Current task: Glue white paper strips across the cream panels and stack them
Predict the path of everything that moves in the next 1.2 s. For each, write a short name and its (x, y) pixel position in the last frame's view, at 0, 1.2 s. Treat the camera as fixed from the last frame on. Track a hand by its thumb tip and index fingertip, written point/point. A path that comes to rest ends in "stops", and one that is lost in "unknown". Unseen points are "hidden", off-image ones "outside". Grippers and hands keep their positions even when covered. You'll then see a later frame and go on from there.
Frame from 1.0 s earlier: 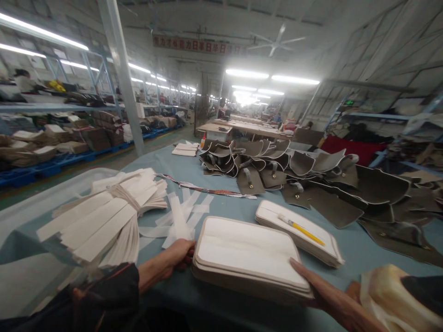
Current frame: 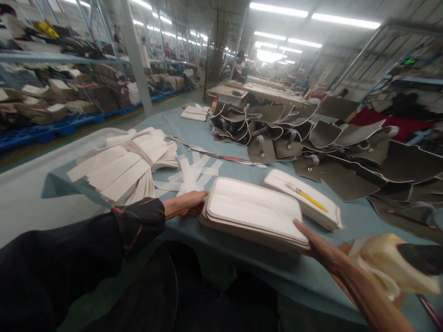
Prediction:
left hand: (213, 197)/(210, 203) (242, 164)/(236, 163)

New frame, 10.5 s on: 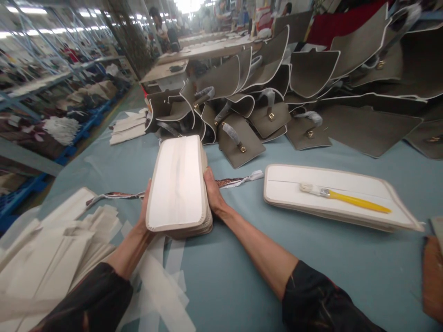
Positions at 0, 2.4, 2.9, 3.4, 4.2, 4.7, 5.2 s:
yellow-handled glue brush: (344, 198) (344, 198) (344, 198) (344, 198) (334, 195) (339, 199) (359, 187)
left hand: (155, 182)/(171, 179) (334, 297)/(310, 270) (281, 201)/(267, 193) (274, 188)/(264, 186) (274, 194)/(263, 182) stops

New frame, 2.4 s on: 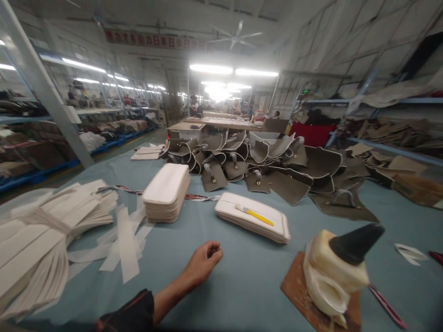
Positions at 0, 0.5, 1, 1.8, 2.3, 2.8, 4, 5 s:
yellow-handled glue brush: (254, 214) (254, 214) (254, 214) (250, 212) (251, 214) (252, 203) (262, 202) (256, 197)
left hand: (223, 251)/(222, 247) (222, 211)/(218, 207) (223, 204)/(219, 204) stops

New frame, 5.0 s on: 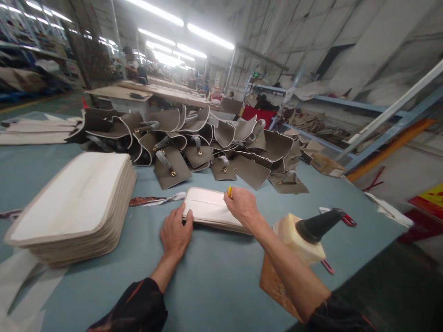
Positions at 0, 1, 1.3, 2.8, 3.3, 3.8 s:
yellow-handled glue brush: (230, 194) (240, 201) (243, 203) (257, 231) (243, 211) (240, 216)
cream panel with centre slit: (217, 207) (217, 207) (217, 205) (226, 173) (172, 209) (180, 314)
left hand: (189, 212)/(184, 205) (187, 212)/(182, 208) (188, 207)/(183, 204) (188, 163)/(197, 160) (100, 213)/(119, 190) outside
right hand: (228, 194)/(229, 198) (243, 194)/(238, 198) (255, 200)/(246, 202) (272, 230)/(258, 229) (249, 208)/(244, 219) (230, 316)/(227, 309)

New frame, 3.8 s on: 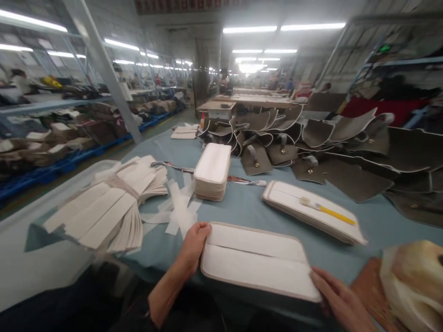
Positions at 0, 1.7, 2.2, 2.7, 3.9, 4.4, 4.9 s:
cream panel with centre slit: (258, 258) (259, 268) stops
white paper strip: (180, 207) (176, 215) (167, 217) (167, 204) (152, 224) stops
left hand: (213, 221)/(216, 228) (177, 205)/(171, 208) (168, 205)/(167, 206) (166, 211)/(167, 211) (171, 225)/(178, 222) stops

